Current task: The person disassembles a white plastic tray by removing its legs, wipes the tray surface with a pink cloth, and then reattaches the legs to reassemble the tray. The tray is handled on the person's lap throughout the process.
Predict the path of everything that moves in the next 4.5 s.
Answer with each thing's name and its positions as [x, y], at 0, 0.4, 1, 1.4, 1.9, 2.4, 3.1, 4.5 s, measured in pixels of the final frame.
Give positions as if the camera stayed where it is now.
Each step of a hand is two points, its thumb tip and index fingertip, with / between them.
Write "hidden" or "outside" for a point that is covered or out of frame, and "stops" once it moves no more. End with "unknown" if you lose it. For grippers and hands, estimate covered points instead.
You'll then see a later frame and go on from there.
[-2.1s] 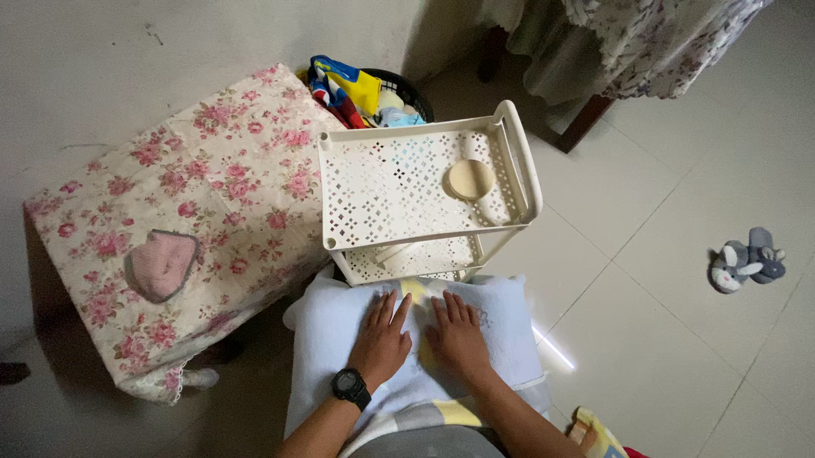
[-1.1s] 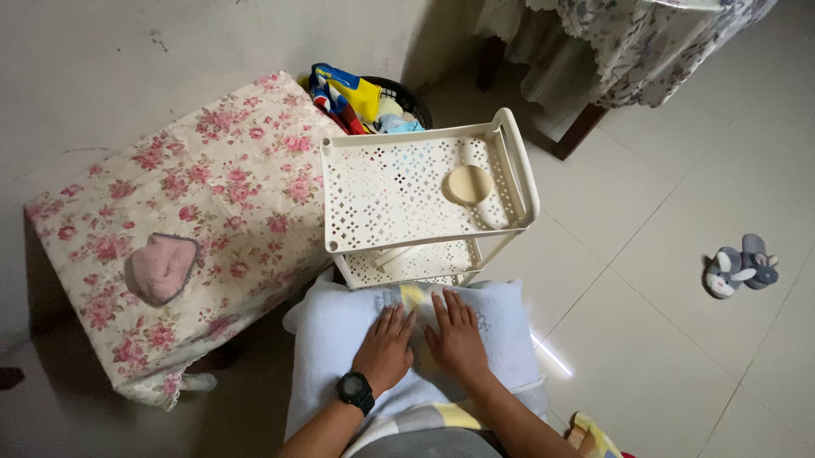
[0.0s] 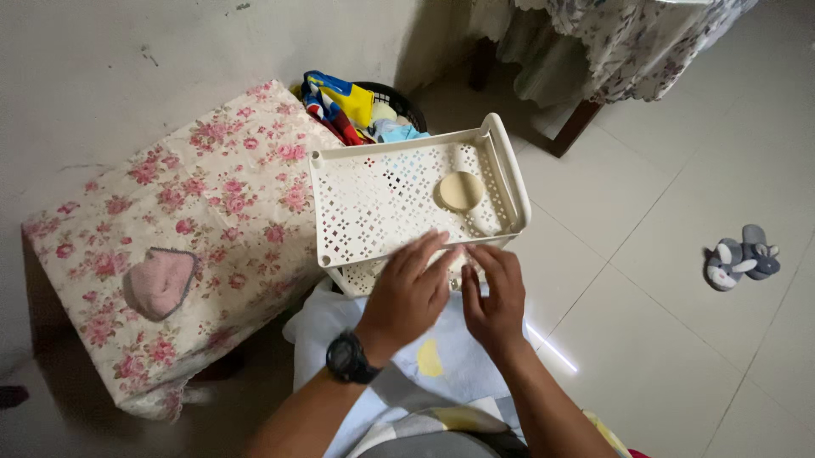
round beige sponge: [461, 191] [454, 182] [454, 180] [443, 281] [425, 339] [590, 380] hidden hidden
left hand: [445, 276]/[456, 245] [440, 261]/[446, 234] [438, 262]/[437, 229] [425, 302]/[413, 272] [395, 347]/[402, 302] [407, 425]/[435, 344] outside/[469, 368] [414, 444]/[456, 401]
right hand: [467, 268]/[471, 249] [459, 210]/[455, 187] [458, 191]/[466, 192] [462, 306]/[461, 289] [442, 355]/[443, 342] [566, 384]/[575, 362] [564, 405]/[568, 384] [421, 182]/[413, 169]

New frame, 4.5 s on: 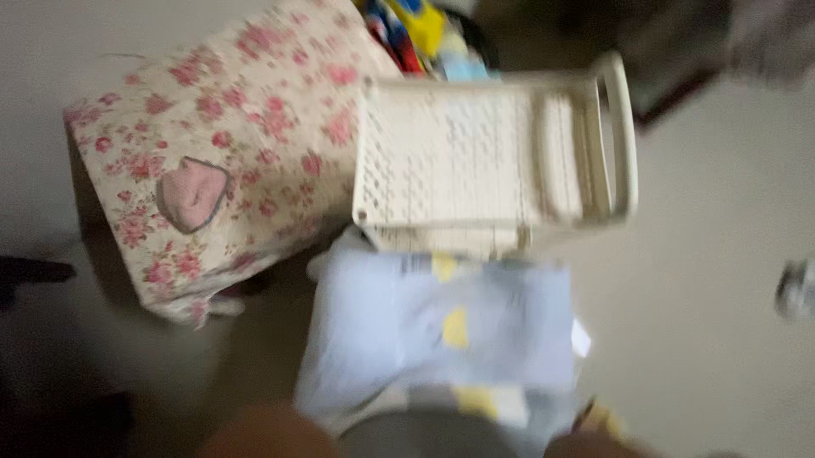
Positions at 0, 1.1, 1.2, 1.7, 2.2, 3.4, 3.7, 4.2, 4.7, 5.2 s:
white plastic tray cart: [481, 153] [481, 153] [481, 153] [483, 196] [483, 170] [482, 176] [486, 195] stops
white U-shaped handle: [623, 134] [623, 134] [623, 134] [621, 188] [622, 150] [550, 175] [557, 178] [525, 269] [410, 309] [276, 298]
left hand: outside [476, 281]/[498, 258] [509, 263]/[524, 231] [580, 284]/[569, 265] [575, 245]/[560, 243] [587, 252]/[578, 242] [565, 244]/[558, 233] [501, 278]/[530, 251] [391, 327]/[392, 295] [260, 316]/[252, 292]
right hand: [543, 167]/[535, 147] [601, 255]/[633, 244] [618, 228]/[660, 209] [604, 225]/[632, 194] [612, 188]/[636, 159] [570, 173]/[586, 151] [577, 203]/[572, 195] [544, 301]/[550, 272] [433, 322]/[432, 299] [295, 300]/[280, 279]

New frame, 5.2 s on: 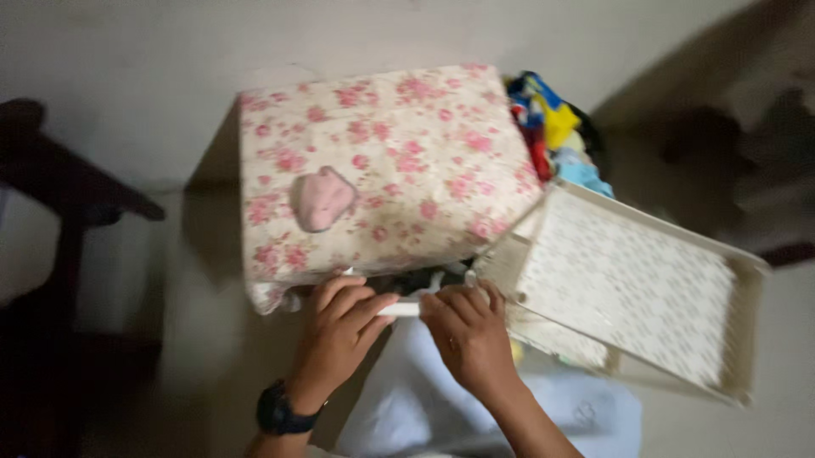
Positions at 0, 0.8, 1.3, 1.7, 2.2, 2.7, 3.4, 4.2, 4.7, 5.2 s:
white plastic tray cart: [634, 290] [634, 290] [634, 290] [634, 290] [634, 290] [634, 290] [634, 290] [634, 290] [631, 273] [634, 280]
white U-shaped handle: [405, 309] [379, 227] [377, 225] [389, 227] [389, 227] [384, 229] [371, 213] [392, 216] stops
pink cloth: [325, 198] [325, 198] [324, 192] [332, 166] [407, 140] stops
left hand: [391, 322]/[391, 298] [365, 228]/[367, 216] [324, 211]/[304, 181] [318, 176]/[311, 162] [340, 158]/[344, 146] [354, 213]/[348, 206] [337, 214]/[327, 209] [506, 305]/[511, 285] [501, 289]/[510, 282] [506, 290]/[508, 285]
right hand: [427, 318]/[423, 295] [394, 229]/[392, 218] [394, 228]/[395, 214] [407, 248]/[403, 230] [426, 299]/[418, 279] [410, 268]/[412, 246] [411, 259]/[413, 232] [552, 335]/[559, 310] [542, 307]/[544, 301] [517, 297]/[528, 296]

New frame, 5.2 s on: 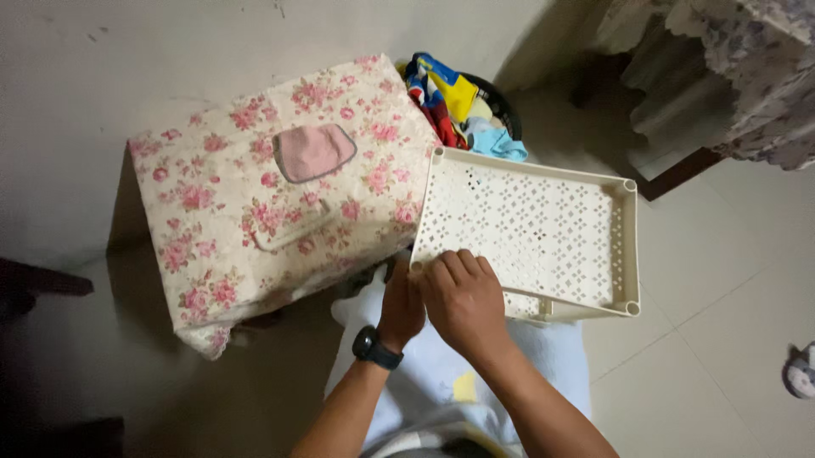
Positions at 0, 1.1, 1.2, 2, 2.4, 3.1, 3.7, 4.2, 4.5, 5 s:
white plastic tray cart: [528, 232] [528, 217] [528, 215] [528, 220] [528, 220] [528, 220] [528, 220] [534, 207] [536, 221] [536, 221]
white plastic rod: hidden hidden hidden hidden hidden [457, 293] [481, 274] [423, 207] [419, 193] [371, 133]
white plastic rod: hidden hidden hidden hidden hidden [466, 303] [499, 282] [447, 208] [454, 195] [555, 117]
left hand: [421, 271]/[426, 265] [417, 266]/[425, 253] [408, 259]/[416, 243] [425, 186]/[417, 153] [398, 235]/[407, 211] [388, 263]/[391, 241] [453, 332]/[465, 300] [425, 274]/[434, 258] [433, 269]/[439, 248] [412, 218]/[423, 205]
right hand: [419, 277]/[429, 273] [426, 273]/[437, 266] [429, 275]/[436, 263] [455, 288]/[450, 280] [485, 277]/[479, 259] [479, 293]/[471, 278] [488, 300]/[483, 257] [505, 272]/[496, 259] [481, 289]/[482, 269] [485, 221]/[483, 215]

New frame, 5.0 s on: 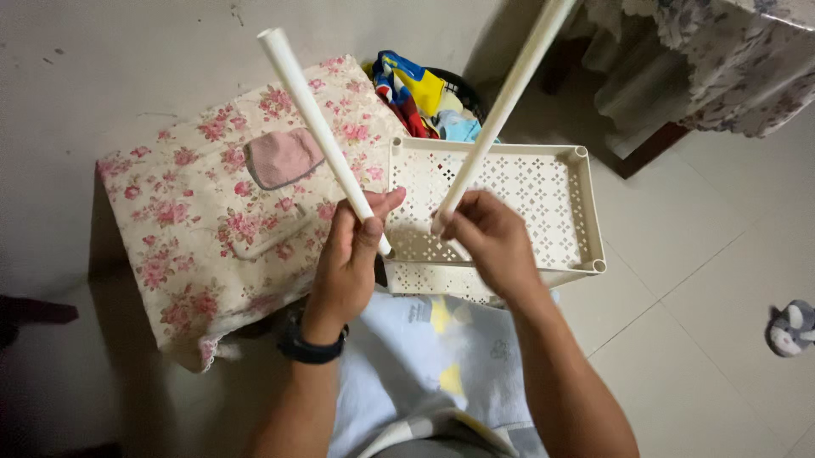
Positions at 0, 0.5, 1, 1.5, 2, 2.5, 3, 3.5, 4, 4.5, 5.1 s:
white plastic rod: [325, 140] [346, 165] [387, 188] [387, 194] [396, 202] [398, 213] [293, 158] [296, 234] [304, 234] [312, 207] [316, 199]
white plastic rod: [502, 112] [488, 116] [481, 113] [473, 115] [457, 128] [409, 125] [377, 137] [318, 240] [318, 233] [329, 209] [343, 205]
left hand: [371, 219]/[384, 205] [385, 230]/[393, 220] [397, 242]/[404, 233] [397, 241]/[402, 222] [407, 245]/[413, 232] [406, 254]/[418, 242] [346, 230]/[364, 221] [332, 288]/[345, 280] [319, 276]/[324, 265] [318, 245]/[317, 221] [336, 238]/[331, 220]
right hand: [447, 216]/[445, 211] [439, 198]/[440, 188] [435, 202]/[440, 189] [431, 202]/[438, 193] [427, 211]/[434, 198] [421, 222]/[432, 207] [406, 252]/[414, 230] [341, 313]/[345, 293] [326, 284]/[331, 274] [333, 239]/[335, 243] [349, 236]/[355, 221]

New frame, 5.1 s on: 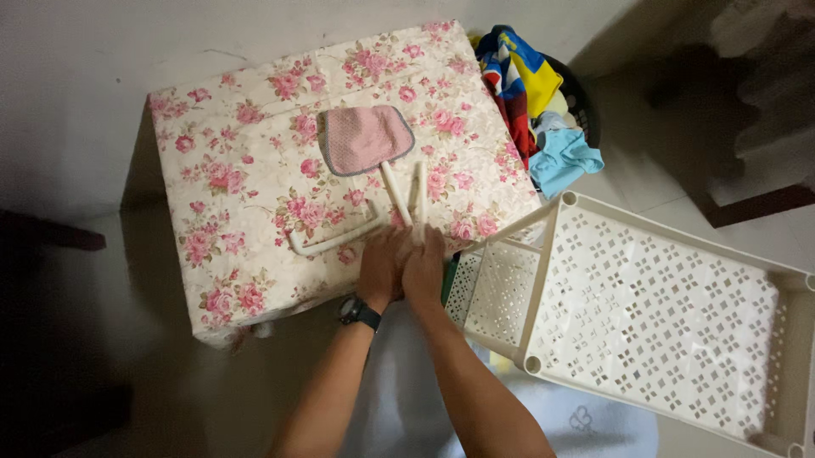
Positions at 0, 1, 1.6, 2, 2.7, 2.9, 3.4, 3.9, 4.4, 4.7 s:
white plastic tray cart: [669, 324] [669, 324] [669, 324] [682, 311] [712, 345] [721, 339] [703, 317] [717, 332] [762, 362] [762, 362]
pink cloth: [365, 139] [365, 139] [365, 139] [365, 139] [365, 139] [365, 139] [356, 130] [315, 81] [701, 300] [739, 339]
left hand: [411, 249]/[408, 226] [424, 248]/[416, 223] [513, 355]/[520, 331] [508, 329]/[511, 308] [446, 280]/[449, 248] [409, 191]/[406, 165] [352, 177]/[345, 155] [349, 97]/[324, 41] [621, 432]/[691, 425] [599, 369]/[631, 338]
right hand: [420, 245]/[429, 226] [414, 362]/[398, 326] [571, 422]/[590, 393] [568, 377]/[570, 366] [568, 390]/[574, 372] [570, 387]/[579, 370] [569, 377]/[578, 361] [571, 389]/[580, 365] [673, 395]/[720, 324] [791, 375]/[802, 333]

